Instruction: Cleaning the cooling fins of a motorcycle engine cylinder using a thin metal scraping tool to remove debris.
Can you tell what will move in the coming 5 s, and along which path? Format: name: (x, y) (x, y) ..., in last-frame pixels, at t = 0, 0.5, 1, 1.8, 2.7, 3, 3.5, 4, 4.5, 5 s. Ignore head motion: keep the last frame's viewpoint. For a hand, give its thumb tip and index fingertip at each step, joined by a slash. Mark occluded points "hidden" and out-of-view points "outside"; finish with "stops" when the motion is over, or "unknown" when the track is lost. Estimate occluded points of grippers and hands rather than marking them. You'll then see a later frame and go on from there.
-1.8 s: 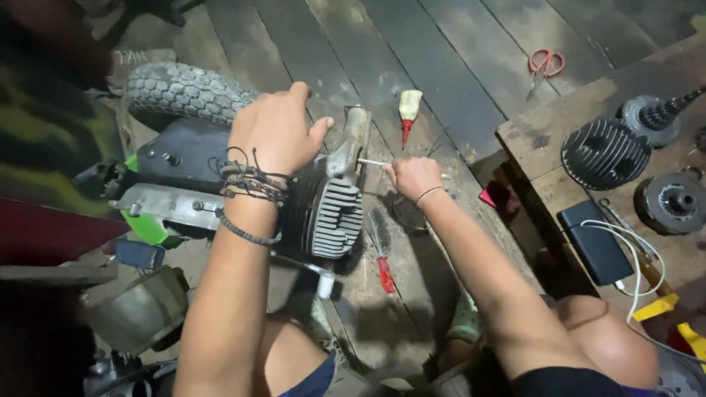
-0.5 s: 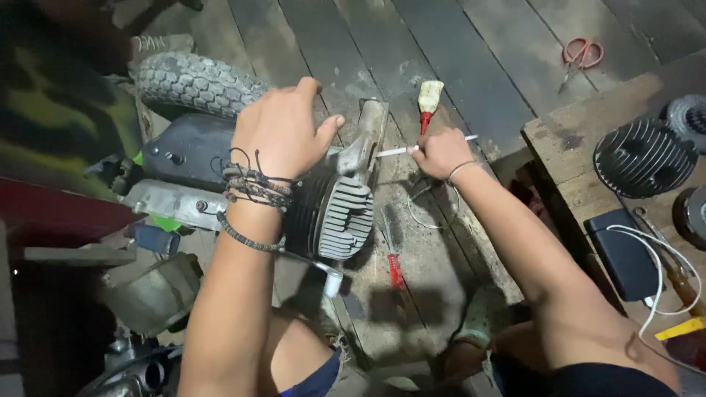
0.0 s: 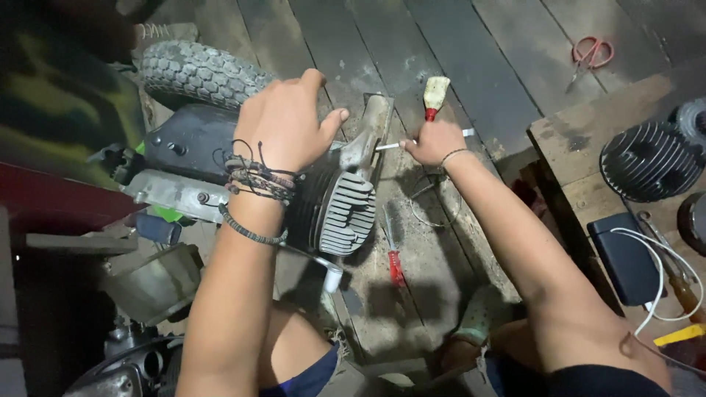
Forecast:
thin metal scraping tool: (394, 146) (401, 154) (388, 157) (392, 152) (389, 152) (396, 154) (379, 162) (414, 154) (409, 164) (393, 182)
right hand: (396, 142)/(429, 152) (396, 151)/(427, 157) (394, 161)/(412, 165) (400, 154)/(408, 155) (401, 147)/(414, 151) (410, 151)/(424, 155) (378, 170)/(389, 169) (422, 159)/(448, 167) (422, 178)/(431, 204) (399, 193)/(403, 215)

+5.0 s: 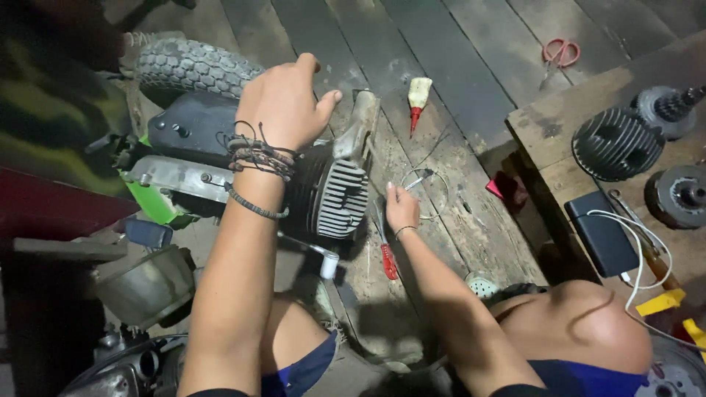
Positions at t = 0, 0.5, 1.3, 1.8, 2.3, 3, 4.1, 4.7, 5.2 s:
thin metal scraping tool: (384, 173) (376, 171) (384, 164) (376, 166) (386, 161) (390, 157) (395, 155) stops
right hand: (390, 184)/(395, 206) (382, 186)/(386, 206) (391, 179)/(393, 201) (382, 178)/(379, 204) (396, 171)/(395, 195) (399, 173)/(406, 190) (403, 166)/(405, 192) (406, 163)/(415, 189) (407, 158)/(423, 184)

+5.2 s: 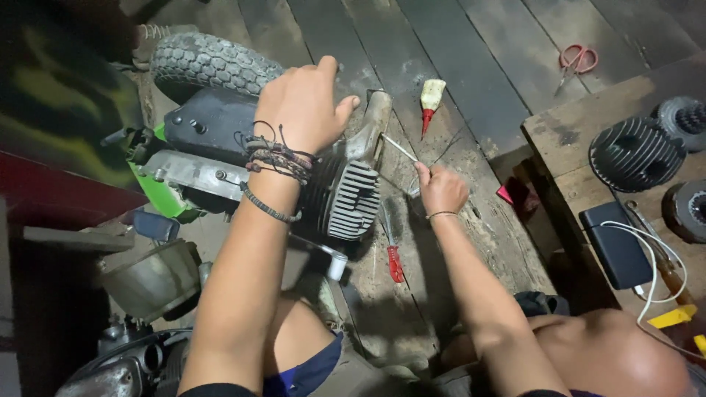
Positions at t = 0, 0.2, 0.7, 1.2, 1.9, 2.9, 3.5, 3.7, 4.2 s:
thin metal scraping tool: (407, 153) (401, 157) (404, 153) (405, 151) (399, 158) (387, 168) (394, 162) (399, 159) (389, 171)
right hand: (417, 162)/(432, 189) (410, 165)/(411, 190) (412, 162)/(428, 185) (414, 159)/(430, 183) (406, 163)/(422, 185) (392, 177)/(391, 204) (400, 172)/(402, 198) (408, 169)/(417, 198) (395, 182)/(392, 210)

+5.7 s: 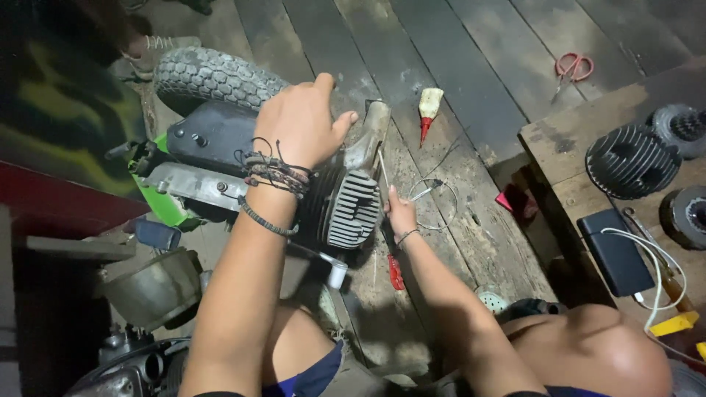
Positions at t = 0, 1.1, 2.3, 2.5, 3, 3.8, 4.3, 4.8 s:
thin metal scraping tool: (385, 174) (395, 166) (399, 160) (393, 165) stops
right hand: (391, 186)/(386, 210) (402, 179)/(405, 205) (410, 169)/(419, 196) (401, 175)/(401, 200) (398, 176)/(396, 200) (395, 175)/(391, 199) (401, 178)/(402, 201) (400, 181)/(399, 200)

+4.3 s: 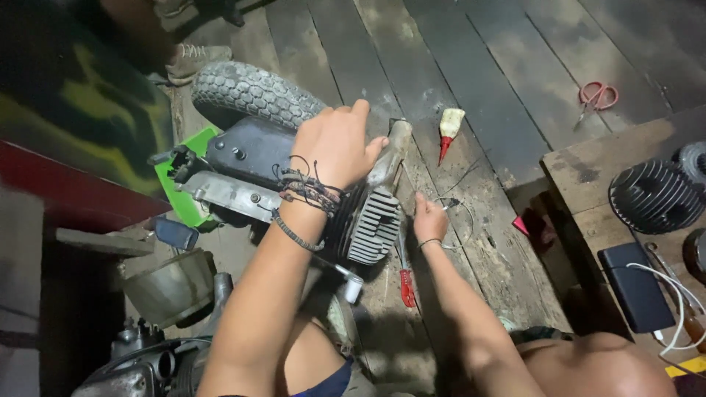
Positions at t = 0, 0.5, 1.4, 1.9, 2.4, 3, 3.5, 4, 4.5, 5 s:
thin metal scraping tool: (411, 183) (409, 183) (410, 182) (419, 192) (419, 187) (421, 176) (462, 161) (416, 177) (407, 184) (413, 174)
right hand: (419, 195)/(418, 218) (417, 198)/(414, 217) (415, 195)/(411, 217) (425, 206)/(419, 223) (423, 199)/(425, 216) (429, 187)/(436, 200) (467, 177)/(460, 196) (420, 193)/(415, 198) (411, 205)/(405, 210) (416, 191)/(411, 196)

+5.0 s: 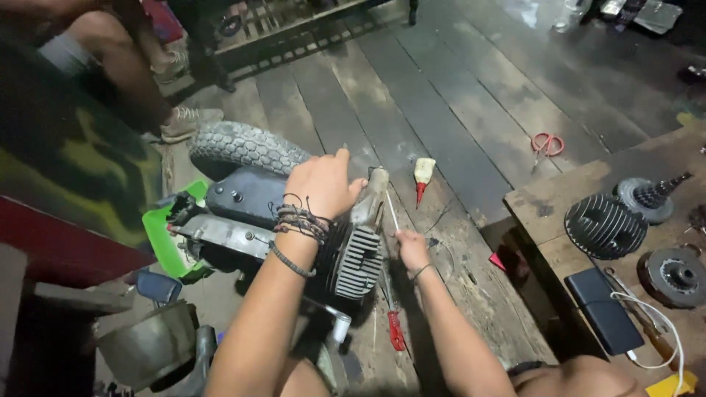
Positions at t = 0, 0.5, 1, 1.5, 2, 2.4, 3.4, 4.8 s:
right hand: (398, 232)/(394, 238) (392, 237)/(387, 241) (395, 237)/(391, 243) (402, 220)/(398, 225) (396, 226)/(397, 231) (400, 224)/(398, 228) (403, 221)/(400, 229) (405, 219)/(402, 223)

